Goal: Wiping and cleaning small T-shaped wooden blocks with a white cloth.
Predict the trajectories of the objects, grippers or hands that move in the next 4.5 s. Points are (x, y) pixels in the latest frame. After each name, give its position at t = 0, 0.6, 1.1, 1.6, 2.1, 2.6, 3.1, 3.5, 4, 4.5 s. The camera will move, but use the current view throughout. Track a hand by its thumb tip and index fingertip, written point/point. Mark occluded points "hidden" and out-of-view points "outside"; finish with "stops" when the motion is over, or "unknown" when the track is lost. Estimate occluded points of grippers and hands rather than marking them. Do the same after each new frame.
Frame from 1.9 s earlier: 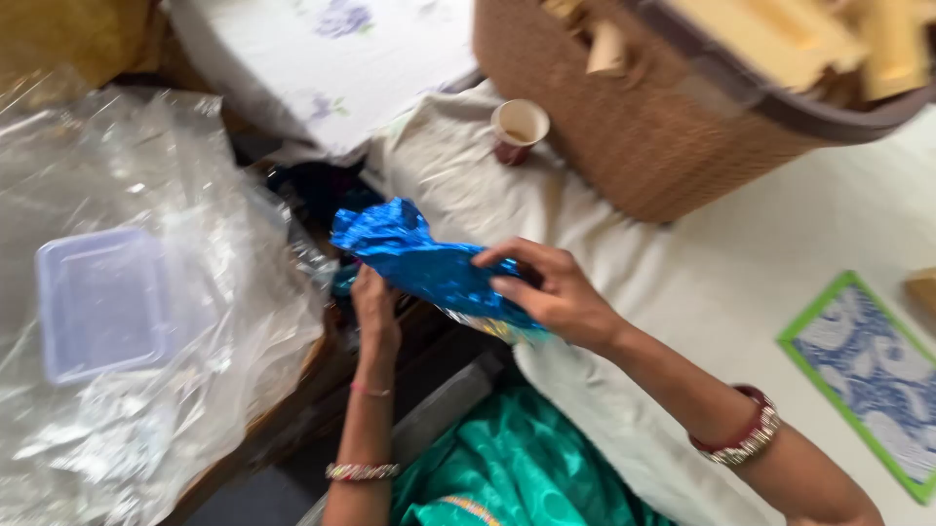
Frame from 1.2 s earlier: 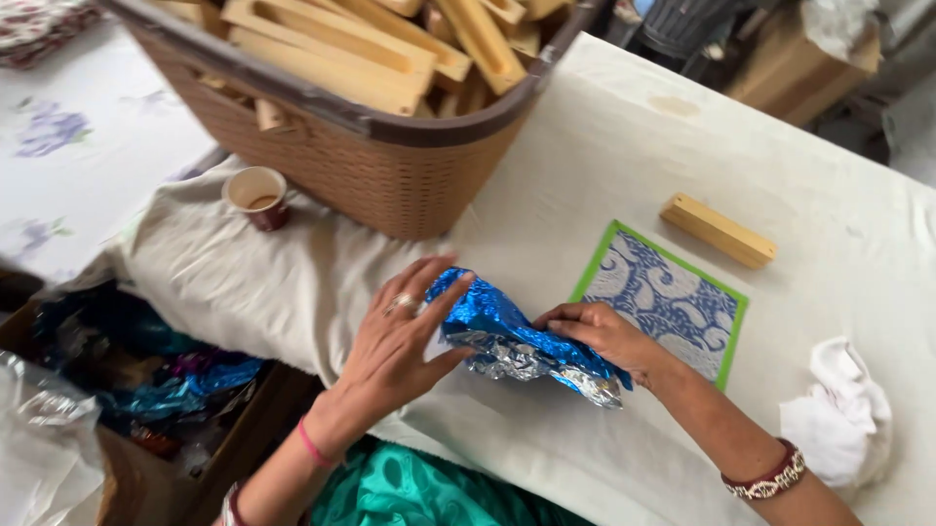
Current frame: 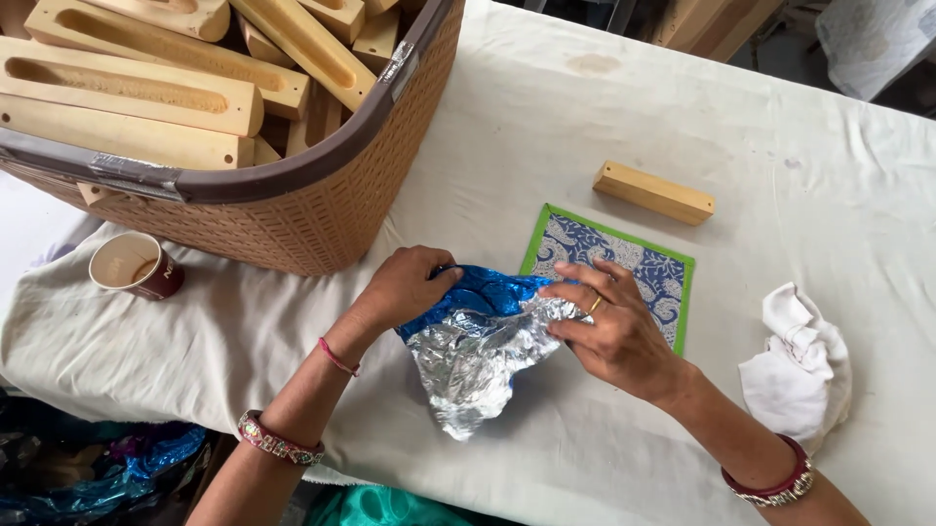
blue and silver foil sheet: (475, 336) (510, 348) (505, 340) (505, 347) (516, 355) (517, 366) (494, 344) (517, 335) (530, 329) (512, 371)
left hand: (458, 274)/(453, 277) (525, 353)/(529, 326) (524, 310)/(505, 277) (552, 289)/(552, 287) (544, 281)/(539, 285) (561, 300)/(553, 289) (514, 248)/(506, 253) (551, 276)/(530, 230) (538, 258)/(533, 240) (540, 263)/(534, 246)
right hand: (561, 336)/(553, 339) (584, 342)/(571, 331) (588, 343)/(584, 337) (597, 341)/(587, 332) (608, 327)/(604, 326) (587, 317)/(611, 266) (598, 314)/(599, 272) (624, 304)/(619, 273) (635, 325)/(626, 254) (562, 353)/(531, 328)

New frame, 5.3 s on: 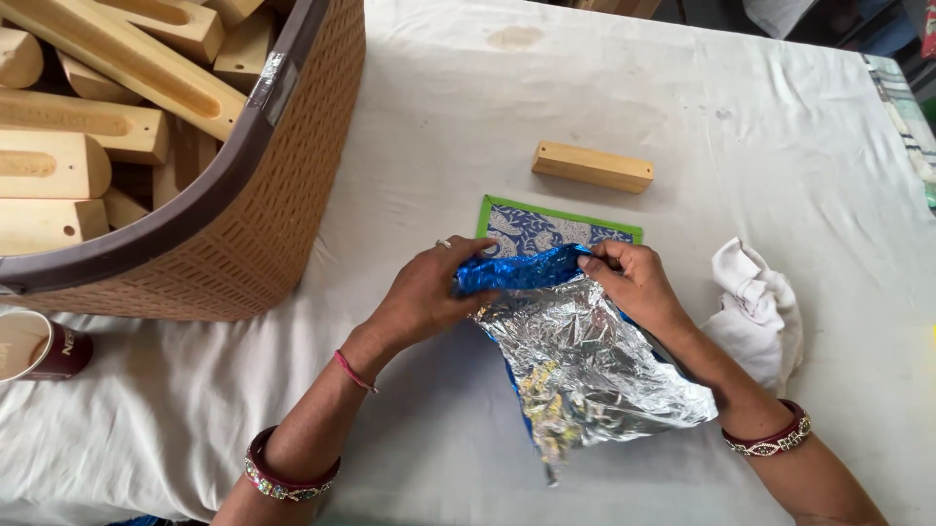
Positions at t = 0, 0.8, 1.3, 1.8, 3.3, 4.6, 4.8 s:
blue and silver foil sheet: (578, 351) (560, 363) (553, 362) (554, 353) (571, 329) (543, 296) (540, 302)
left hand: (496, 297)/(494, 241) (459, 264)/(468, 255) (467, 273)/(467, 222) (524, 317)/(522, 292) (535, 354)/(513, 343) (469, 286)/(437, 201) (454, 270)/(404, 185)
right hand: (583, 264)/(581, 267) (560, 264)/(552, 248) (565, 253)/(560, 243) (570, 248)/(567, 238) (615, 236)/(611, 222) (622, 224)/(636, 226) (619, 228)/(627, 221)

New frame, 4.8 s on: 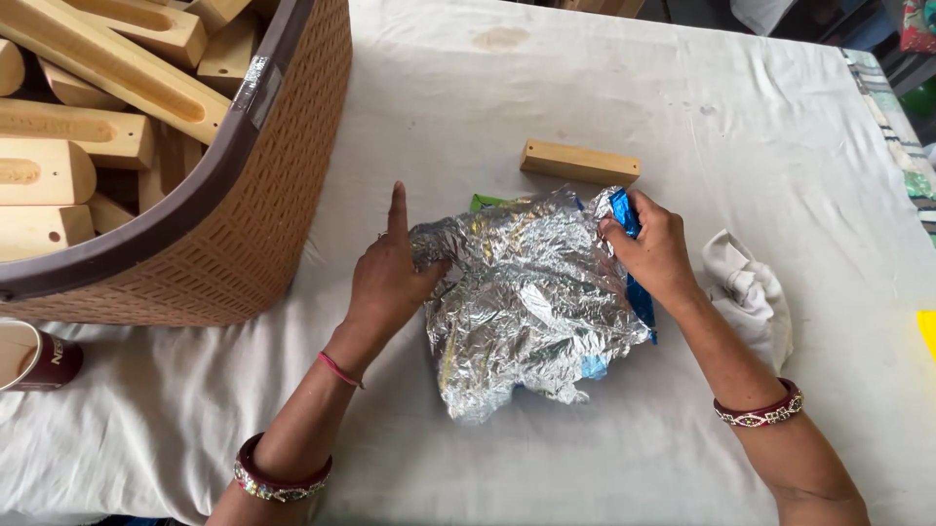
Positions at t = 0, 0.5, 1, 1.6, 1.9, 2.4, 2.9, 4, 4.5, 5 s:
blue and silver foil sheet: (529, 297) (494, 274) (501, 336) (583, 300) (565, 305) (522, 297) (511, 343) (528, 311) (522, 304) (532, 303)
left hand: (442, 267)/(390, 183) (399, 233)/(391, 220) (435, 249)/(443, 231) (495, 259)/(451, 205) (551, 348)/(492, 230) (453, 242)/(440, 204) (468, 255)/(470, 197) (434, 283)/(436, 262) (416, 284)/(442, 261) (421, 288)/(457, 254)
right hand: (606, 221)/(613, 214) (604, 237)/(607, 229) (533, 279)/(534, 213) (593, 232)/(611, 190) (576, 233)/(575, 195) (596, 272)/(607, 266) (495, 328)/(497, 248) (568, 230)/(558, 211) (564, 236)/(563, 188) (593, 223)/(585, 175)

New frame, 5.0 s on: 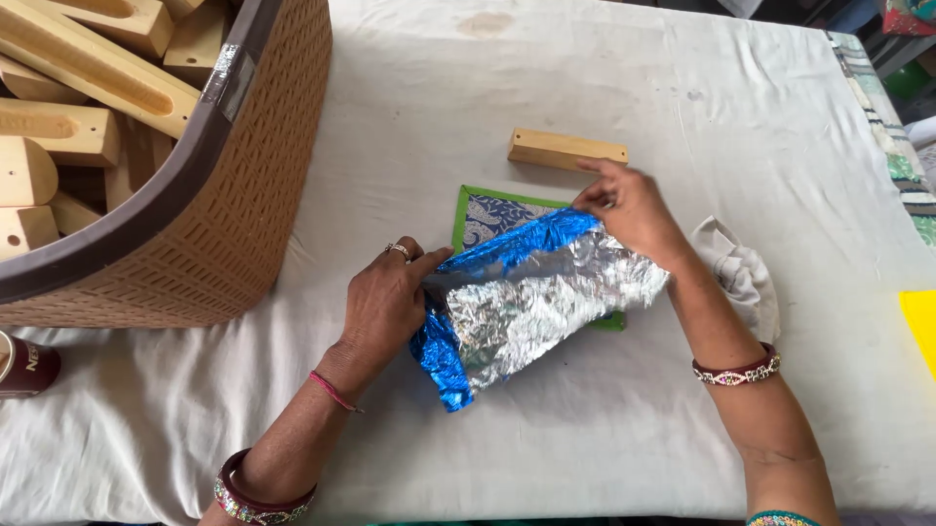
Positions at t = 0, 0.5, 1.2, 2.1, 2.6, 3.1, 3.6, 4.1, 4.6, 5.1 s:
blue and silver foil sheet: (524, 297) (521, 300) (523, 299) (525, 305) (536, 311) (532, 314) (532, 313) (539, 315) (542, 301) (540, 306)
left hand: (411, 284)/(447, 249) (429, 294)/(463, 267) (429, 298)/(461, 268) (464, 303)/(460, 281) (499, 225)/(485, 210) (483, 208)/(474, 205) (475, 205)/(470, 205) (510, 197)/(500, 196) (477, 180)/(478, 188) (473, 214)/(504, 190)
right hand: (584, 215)/(575, 167) (587, 182)/(578, 178) (588, 187)/(587, 171) (532, 242)/(539, 211) (518, 252)/(520, 215) (516, 256)/(519, 238) (518, 249)/(510, 203) (519, 255)/(511, 231) (511, 243)/(517, 224) (515, 248)/(505, 217)

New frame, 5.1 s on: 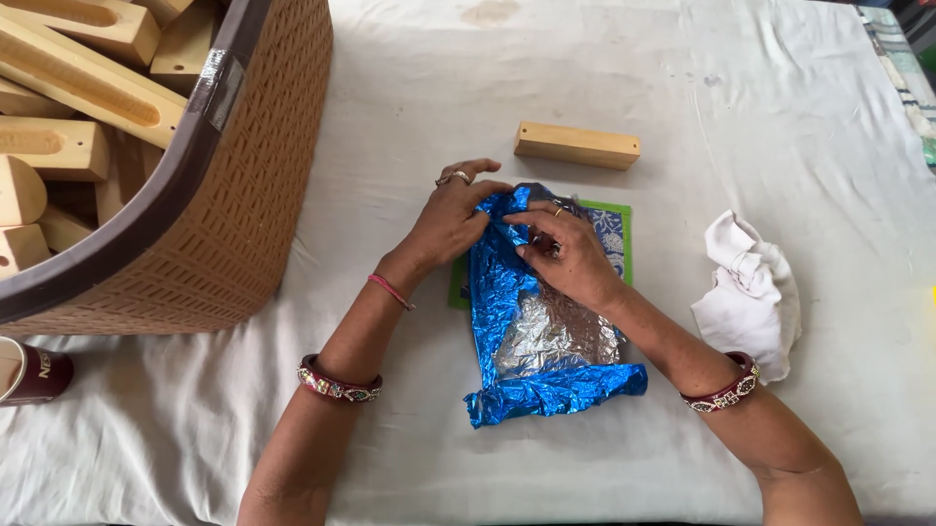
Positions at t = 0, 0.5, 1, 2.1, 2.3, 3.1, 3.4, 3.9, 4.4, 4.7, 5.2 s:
blue and silver foil sheet: (544, 310) (545, 313) (545, 316) (546, 326) (550, 311) (540, 290) (529, 305) (523, 306) stops
left hand: (475, 215)/(507, 190) (475, 224)/(493, 189) (467, 194)/(459, 194) (494, 224)/(497, 202) (505, 268)/(481, 214) (487, 264)/(473, 203) (478, 268)/(473, 205) (445, 275)/(442, 214) (509, 258)/(491, 208) (488, 249)/(477, 212) (459, 266)/(449, 216)
right hand: (519, 250)/(507, 219) (521, 257)/(505, 204) (506, 262)/(500, 239) (510, 270)/(498, 237) (525, 238)/(526, 205) (584, 197)/(591, 159) (499, 268)/(495, 242) (512, 266)/(478, 223) (502, 273)/(483, 223) (512, 261)/(516, 202) (516, 258)/(517, 203)

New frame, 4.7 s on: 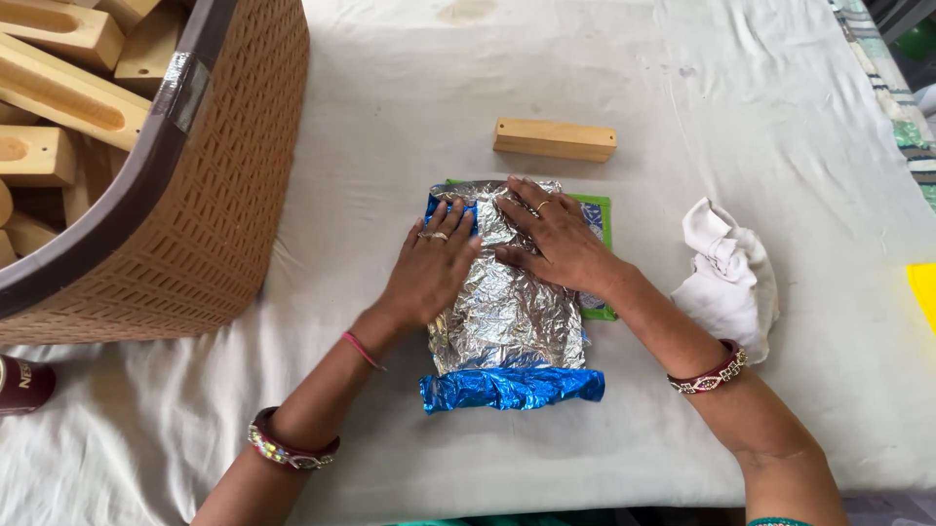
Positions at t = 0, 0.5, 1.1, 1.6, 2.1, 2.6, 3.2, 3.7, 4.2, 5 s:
grooved wooden block: (554, 140) (554, 140) (554, 140) (554, 140) (554, 140) (556, 136) (457, 374) (489, 317) (531, 221) (482, 208)
left hand: (475, 245)/(464, 209) (447, 263)/(435, 214) (466, 254)/(449, 194) (470, 256)/(455, 205) (485, 265)/(460, 210) (469, 276)/(462, 233) (483, 281)/(463, 248) (486, 274)/(463, 221) (488, 272)/(464, 211) (474, 283)/(465, 228)
right hand: (499, 257)/(502, 198) (503, 254)/(503, 199) (500, 253)/(487, 211) (500, 253)/(487, 211) (553, 244)/(552, 201) (569, 161)/(562, 117) (504, 393)/(462, 352) (528, 327)/(495, 290) (555, 244)/(561, 203) (515, 227)/(501, 188)

